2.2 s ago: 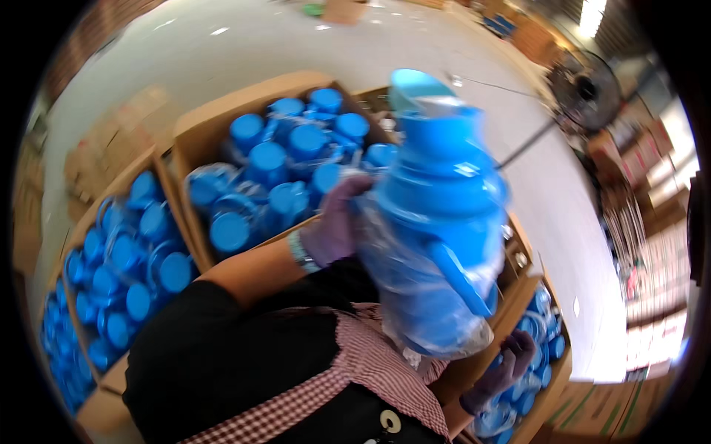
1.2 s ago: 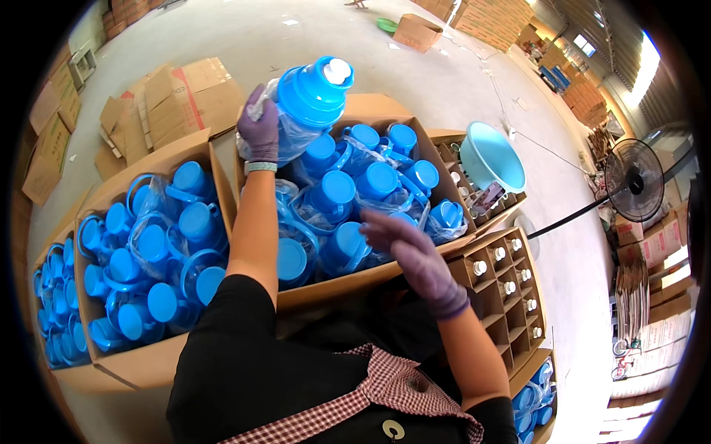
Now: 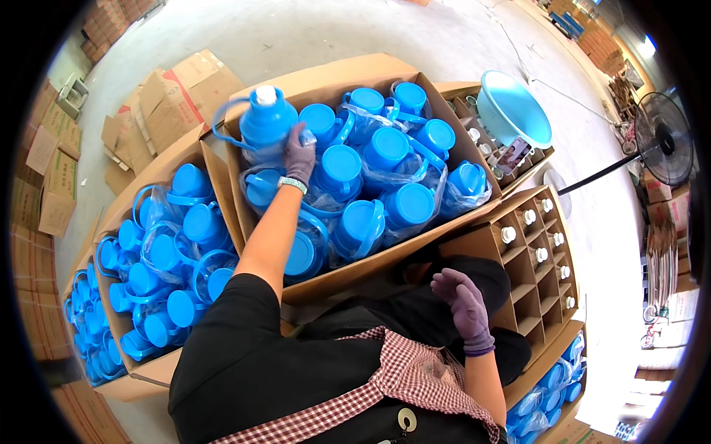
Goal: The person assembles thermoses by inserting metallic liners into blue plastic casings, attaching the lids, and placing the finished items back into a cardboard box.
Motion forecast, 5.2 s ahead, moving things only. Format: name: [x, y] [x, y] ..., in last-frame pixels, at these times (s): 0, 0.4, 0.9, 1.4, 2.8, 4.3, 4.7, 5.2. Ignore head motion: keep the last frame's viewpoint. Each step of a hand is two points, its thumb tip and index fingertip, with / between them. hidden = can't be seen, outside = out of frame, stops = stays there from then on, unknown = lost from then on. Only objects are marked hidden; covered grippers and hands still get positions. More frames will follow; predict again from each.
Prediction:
blue thermos in plastic bag: [267, 131] [263, 150] [263, 150] [263, 150] hidden hidden hidden hidden
blue thermos casing in plastic bag: [319, 147] [319, 147] [319, 147] [319, 147] [601, 367] [550, 339] [557, 348] [540, 348]
blue thermos shoulder top with spout: hidden hidden hidden [305, 128] [634, 256] [569, 317] [574, 322] [563, 317]
blue cup cap: [317, 121] [317, 121] [310, 111] [244, 141] hidden hidden hidden hidden
left hand: [309, 138]/[303, 124] [307, 122]/[287, 133] [319, 121]/[298, 99] [249, 142]/[235, 132] unknown
right hand: [462, 286]/[445, 272] [467, 303]/[453, 286] [462, 294]/[447, 278] [466, 291]/[447, 272] [555, 364]/[613, 307] [538, 345]/[563, 326] [549, 366]/[569, 346] [556, 355]/[564, 335]

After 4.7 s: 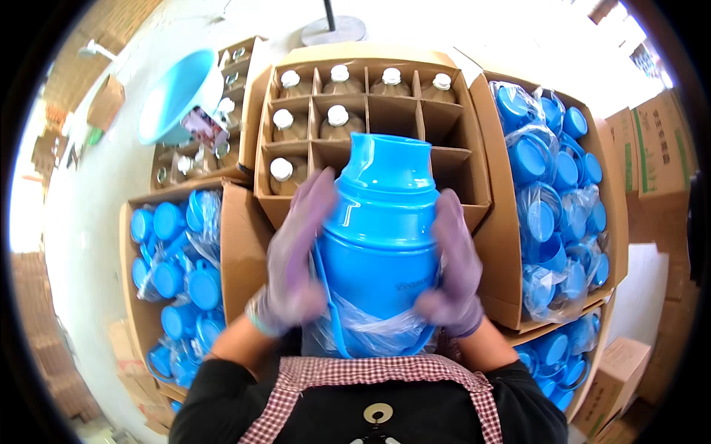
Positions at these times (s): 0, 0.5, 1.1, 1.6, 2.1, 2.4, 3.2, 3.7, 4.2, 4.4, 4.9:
blue thermos shoulder top with spout: [383, 191] [379, 188] [394, 185] [378, 182] [338, 145] [240, 163] [198, 128] [213, 151] [372, 150] [370, 157] [370, 173]
silver liner with white stopper: [340, 122] [340, 122] [340, 122] [340, 122] [340, 122] [340, 122] [414, 42] [382, 137] [371, 219] [371, 219] hidden
left hand: [333, 249]/[333, 184] [320, 233]/[330, 193] [315, 259]/[344, 207] [302, 209]/[307, 162] [253, 116]/[314, 94] [225, 162]/[249, 132] [192, 96]/[244, 74] [207, 108]/[246, 84] [334, 101]/[373, 111] [327, 114]/[368, 125] [337, 128]/[377, 123]
right hand: [429, 295]/[438, 215] [433, 255]/[431, 188] [431, 253]/[435, 190] [448, 256]/[452, 187] [457, 140]/[377, 88] [335, 119]/[335, 91] unknown

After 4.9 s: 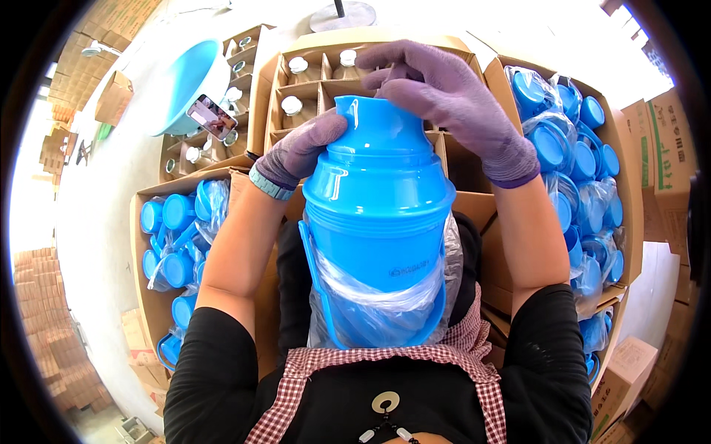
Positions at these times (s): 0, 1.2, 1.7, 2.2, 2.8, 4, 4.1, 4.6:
blue thermos casing in plastic bag: [378, 283] [377, 287] [367, 287] [303, 416] outside [311, 424] [301, 443] outside
blue thermos shoulder top with spout: [379, 159] [377, 174] [361, 172] [380, 308] [393, 433] [414, 402] [395, 428] outside
left hand: [340, 110]/[386, 107] [343, 141]/[363, 133] [327, 149]/[367, 166] [286, 192]/[373, 198] [291, 434]/[326, 336] [378, 437]/[368, 350] [345, 442]/[348, 353] outside/[324, 356]
right hand: [386, 94]/[364, 60] [423, 186]/[388, 88] [369, 245]/[363, 145] [323, 439]/[250, 371] outside/[371, 439] [418, 436]/[422, 401] outside outside

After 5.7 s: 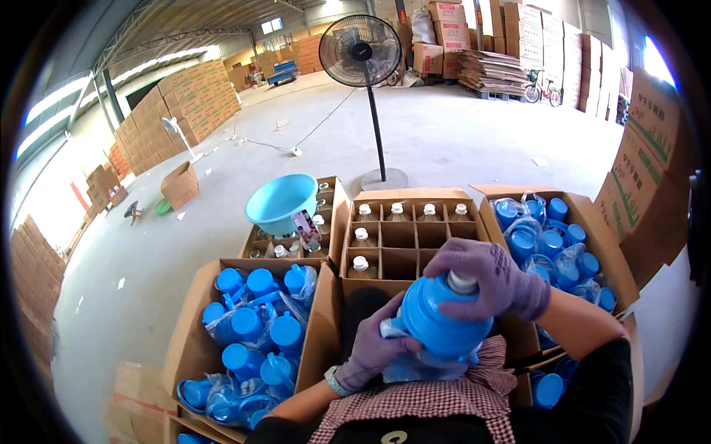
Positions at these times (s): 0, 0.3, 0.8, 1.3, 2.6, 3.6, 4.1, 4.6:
blue thermos casing in plastic bag: [433, 344] [398, 335] [372, 320] [389, 312] [410, 369] [242, 371] [200, 364] [208, 365]
blue thermos shoulder top with spout: [448, 307] [368, 283] [260, 289] [272, 281] [397, 361] [199, 388] [176, 352] [185, 350]
left hand: [421, 349]/[406, 293] [316, 314]/[339, 285] [266, 339]/[300, 311] [280, 332]/[310, 305] [317, 377]/[331, 335] [227, 407]/[208, 386] [198, 369]/[187, 367] [208, 364]/[195, 362]
right hand: [443, 313]/[432, 277] [498, 300]/[505, 254] [459, 327]/[461, 311] [473, 318]/[458, 302] [463, 321]/[455, 311] [188, 387]/[157, 372] [282, 343]/[261, 328] [365, 332]/[353, 323]

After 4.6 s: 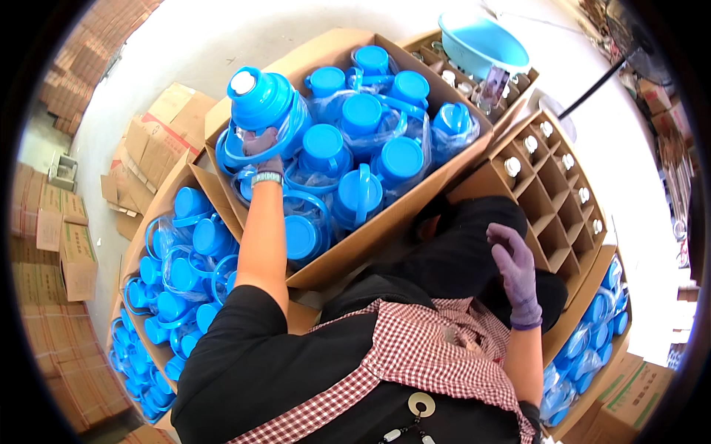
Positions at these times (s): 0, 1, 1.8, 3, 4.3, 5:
blue thermos casing in plastic bag: [272, 128] [295, 127] stops
blue thermos shoulder top with spout: [258, 98] [281, 120] [281, 120] hidden hidden hidden
blue cup cap: [327, 81] [327, 81] [318, 76] [286, 114] stops
blue thermos casing in plastic bag: [328, 107] [328, 107] [328, 107] [333, 92] [523, 303] [563, 283]
blue thermos shoulder top with spout: hidden hidden hidden [310, 63] [561, 217] [591, 231]
left hand: [274, 127]/[258, 117] [307, 133]/[290, 110] [321, 85]/[302, 59] [306, 58]/[302, 56] [605, 202]/[602, 196] [584, 198]/[581, 211]
right hand: [492, 250]/[489, 229] [491, 264]/[489, 246] [500, 253]/[492, 242] [505, 255]/[496, 243] [534, 275]/[520, 258] [556, 289]/[588, 261]

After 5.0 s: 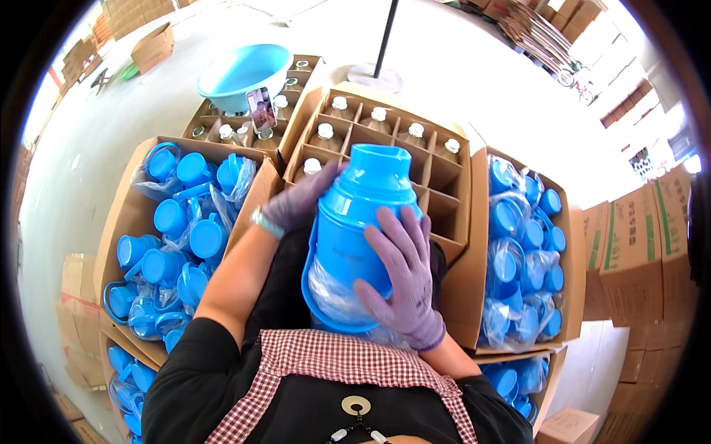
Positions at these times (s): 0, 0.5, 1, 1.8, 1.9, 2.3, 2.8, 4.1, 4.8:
blue thermos casing in plastic bag: [358, 272] [378, 219] [372, 230] [372, 230] [374, 228] [366, 241] [361, 219] [381, 201] [381, 201]
blue thermos shoulder top with spout: [372, 189] [392, 162] [384, 169] [384, 169] [386, 167] [378, 178] [383, 172] [263, 112] [285, 123]
silver liner with white stopper: [311, 171] [311, 171] [311, 171] [311, 171] [311, 171] [311, 171] [311, 171] [401, 84] [390, 155]
left hand: [343, 163]/[370, 170] [336, 171]/[353, 160] [345, 187]/[346, 178] [340, 181]/[335, 155] [353, 194]/[358, 163] [366, 194]/[371, 160] [377, 141]/[387, 148] [265, 85]/[299, 75] [290, 104]/[319, 102]
right hand: [361, 279]/[375, 229] [428, 215]/[425, 184] [426, 212]/[417, 185] [429, 209]/[423, 181] [421, 212]/[417, 181] [422, 197]/[411, 187] [442, 183]/[426, 164] [432, 26]/[430, 8] [390, 91]/[387, 88]

